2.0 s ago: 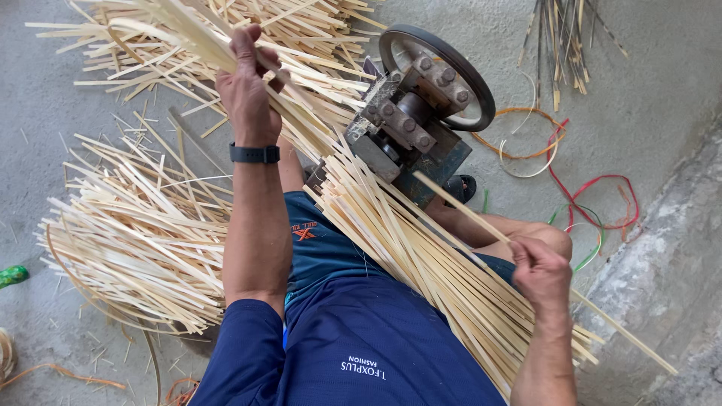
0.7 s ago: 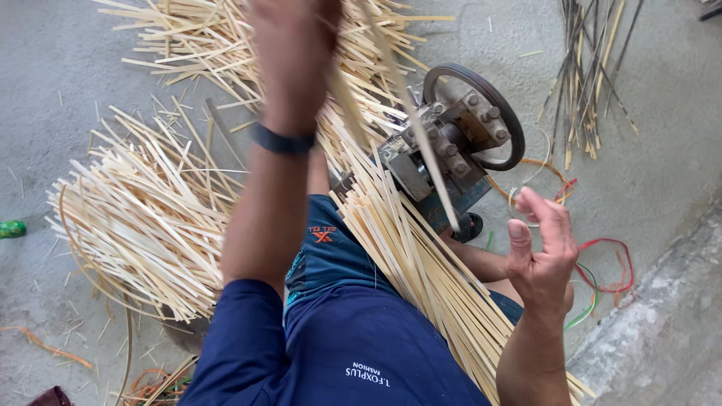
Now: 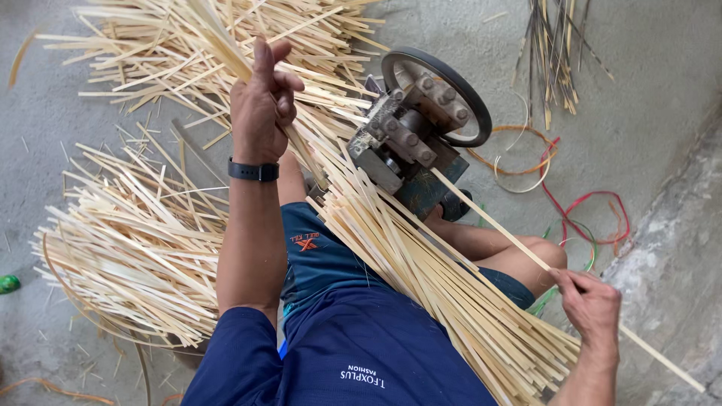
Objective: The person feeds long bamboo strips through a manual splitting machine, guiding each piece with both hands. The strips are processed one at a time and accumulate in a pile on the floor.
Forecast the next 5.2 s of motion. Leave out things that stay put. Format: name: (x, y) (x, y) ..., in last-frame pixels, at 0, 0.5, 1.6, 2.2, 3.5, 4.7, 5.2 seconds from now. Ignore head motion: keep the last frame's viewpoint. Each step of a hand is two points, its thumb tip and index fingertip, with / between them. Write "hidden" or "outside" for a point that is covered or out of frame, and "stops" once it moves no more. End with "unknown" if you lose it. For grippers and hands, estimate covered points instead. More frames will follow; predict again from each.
bunch of thin bamboo strips: (248, 77) (317, 86) (535, 125) (291, 73) (252, 66) (312, 76) (242, 26)
long flat bamboo strip: (564, 280) (436, 177) (491, 216) (500, 236) hidden hidden hidden
long flat bamboo strip: hidden hidden hidden hidden (514, 270) (429, 171) (327, 75)
left hand: (268, 50)/(293, 54) (352, 85)/(353, 83) (463, 191)/(473, 194) (336, 85)/(335, 82) (261, 44)/(280, 45) (348, 76)/(353, 81) outside
right hand: (557, 269)/(560, 266) (491, 224)/(494, 222) (503, 214)/(509, 194) (472, 206)/(474, 205) (502, 274)/(504, 268) (493, 249)/(497, 240) (497, 231)/(505, 217)

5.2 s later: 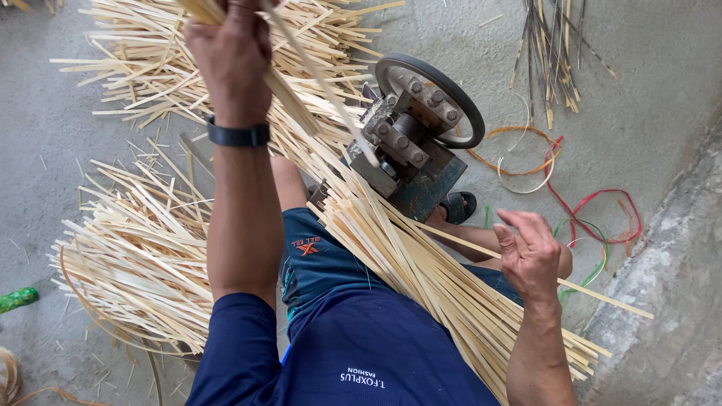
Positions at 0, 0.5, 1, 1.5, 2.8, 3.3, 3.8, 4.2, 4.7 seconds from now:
bunch of thin bamboo strips: (231, 34) (401, 90) (281, 83) (312, 75) (296, 73) (270, 54) (332, 66) (271, 67) (309, 70)
long flat bamboo strip: (316, 77) (573, 194) (549, 267) (366, 108) hidden hidden hidden hidden hidden
long flat bamboo strip: (530, 268) (530, 268) (530, 268) (530, 268) (366, 112) (320, 94) (517, 215) (511, 235) (344, 93)
left hand: outside/(268, 4) (439, 124)/(449, 115) (325, 88)/(329, 92) (331, 74)/(353, 76) (339, 81)/(340, 78) (326, 59)/(333, 66) (357, 91)/(379, 103) (324, 79)/(324, 79) (336, 75)/(353, 92)
right hand: (492, 223)/(500, 209) (500, 203)/(501, 198) (463, 190)/(464, 192) (470, 208)/(465, 205) (459, 221)/(464, 215) (456, 220)/(467, 209) (505, 212)/(508, 204) (475, 204)/(478, 198) (445, 248)/(447, 240)

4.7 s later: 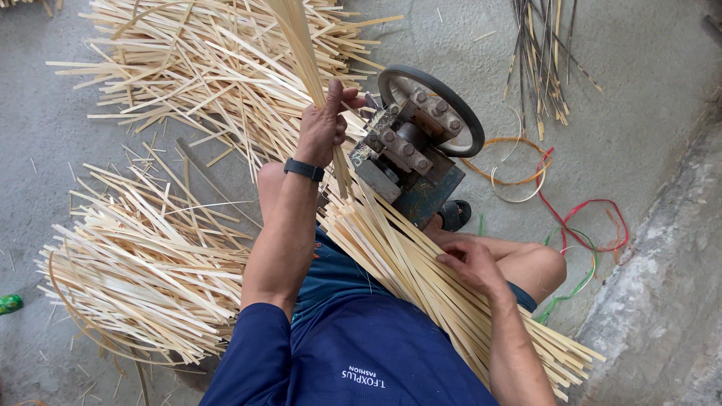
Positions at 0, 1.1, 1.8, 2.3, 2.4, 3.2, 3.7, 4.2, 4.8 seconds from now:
bunch of thin bamboo strips: (310, 77) (292, 73) (241, 62) (268, 76) (284, 73) (242, 64) (231, 79) (279, 76) (294, 66)
long flat bamboo strip: hidden (494, 233) (278, 85) hidden hidden hidden hidden hidden hidden
long flat bamboo strip: hidden hidden (513, 262) (532, 257) (506, 239) (296, 85) hidden hidden hidden
long flat bamboo strip: hidden hidden hidden hidden hidden (497, 258) (528, 256) (479, 217) (335, 85)
left hand: (337, 83)/(353, 99) (344, 99)/(336, 90) (265, 42)/(279, 45) (308, 75)/(308, 86) (326, 82)/(325, 86) (273, 48)/(282, 50) (251, 62)/(259, 69) (320, 84)/(318, 90) (316, 52)/(328, 63)
right hand: (443, 253)/(444, 246) (478, 220)/(480, 212) (511, 261)/(511, 256) (541, 257)/(538, 252) (517, 242)/(514, 238) (522, 271)/(524, 270) (607, 320)/(606, 331) (535, 260)/(532, 258) (477, 261)/(476, 253)

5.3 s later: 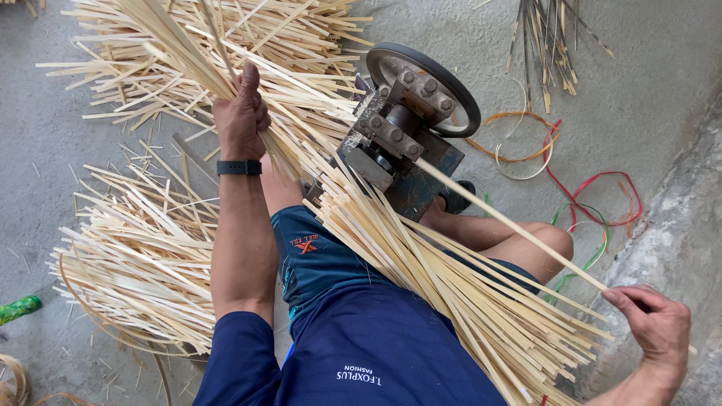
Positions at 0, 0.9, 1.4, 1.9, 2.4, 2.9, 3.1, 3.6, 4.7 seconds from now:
bunch of thin bamboo strips: (220, 88) (271, 74) (215, 69) (223, 80) (267, 81) (235, 65) (335, 97) (231, 93) (246, 97)
long flat bamboo strip: (547, 250) (318, 84) (250, 84) (265, 68) hidden hidden hidden hidden hidden
long flat bamboo strip: hidden hidden (558, 264) (524, 234) (340, 103) (290, 72) (395, 117) (594, 238) (446, 181)
left hand: (250, 67)/(255, 82) (301, 61)/(306, 60) (226, 41)/(249, 40) (259, 63)/(269, 73) (305, 73)/(303, 69) (279, 63)/(282, 57) (377, 143)/(379, 135) (275, 87)/(288, 85) (289, 101)/(301, 100)
right hand: (602, 289)/(609, 288) (466, 253)/(463, 247) (551, 253)/(553, 253) (498, 214)/(500, 208) (473, 206)/(477, 204) (473, 201)/(477, 190) (446, 135)/(445, 103) (600, 237)/(594, 244) (490, 209)/(495, 205)

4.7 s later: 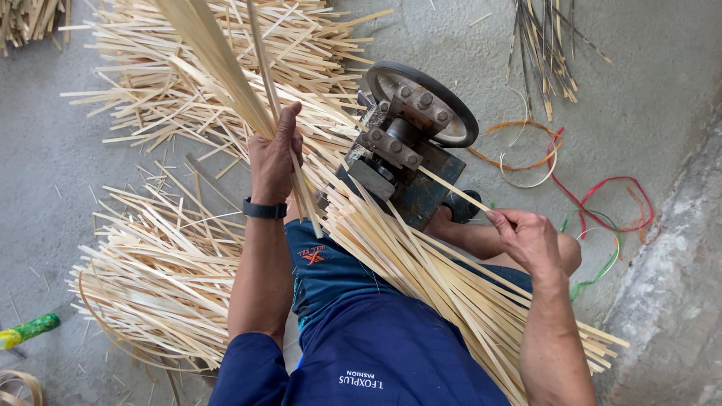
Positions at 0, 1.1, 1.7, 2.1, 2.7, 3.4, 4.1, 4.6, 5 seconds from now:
bunch of thin bamboo strips: (250, 107) (307, 119) (257, 123) (308, 96) (164, 148) (140, 263) hidden hidden hidden
long flat bamboo strip: (446, 185) (582, 235) (585, 260) (520, 222) hidden hidden hidden hidden hidden
left hand: (292, 110)/(303, 109) (323, 160)/(340, 157) (292, 118)/(304, 124) (347, 95)/(343, 92) (194, 145)/(199, 143) (247, 142)/(249, 143) (253, 153)/(245, 155) (246, 179)/(239, 181) (294, 105)/(295, 115)
right hand: (489, 212)/(494, 208) (553, 235)/(558, 223) (512, 219)/(519, 215) (489, 205)/(493, 197) (468, 234)/(469, 228) (442, 212)/(445, 209) unknown

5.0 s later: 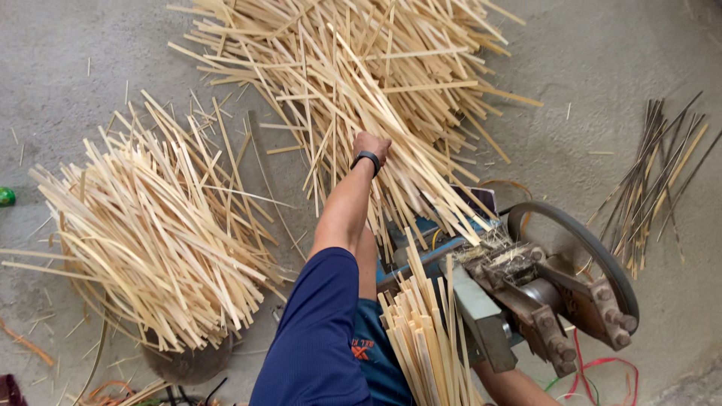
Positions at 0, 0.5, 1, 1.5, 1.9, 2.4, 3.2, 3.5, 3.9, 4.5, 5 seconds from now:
long flat bamboo strip: hidden hidden outside outside (510, 357) (429, 181) hidden hidden hidden hidden hidden
left hand: (385, 137)/(379, 148) (365, 127)/(364, 127) (436, 228)/(425, 206) (435, 259)/(436, 246) (472, 250)/(470, 230) (445, 216)/(457, 199) (473, 295)/(472, 278) (463, 251)/(453, 228) (455, 242)/(452, 231) (447, 236)/(445, 227) (479, 248)/(474, 232)
right hand: (488, 360)/(491, 357) (491, 363)/(494, 359) outside outside outside outside outside outside/(538, 401) outside outside outside

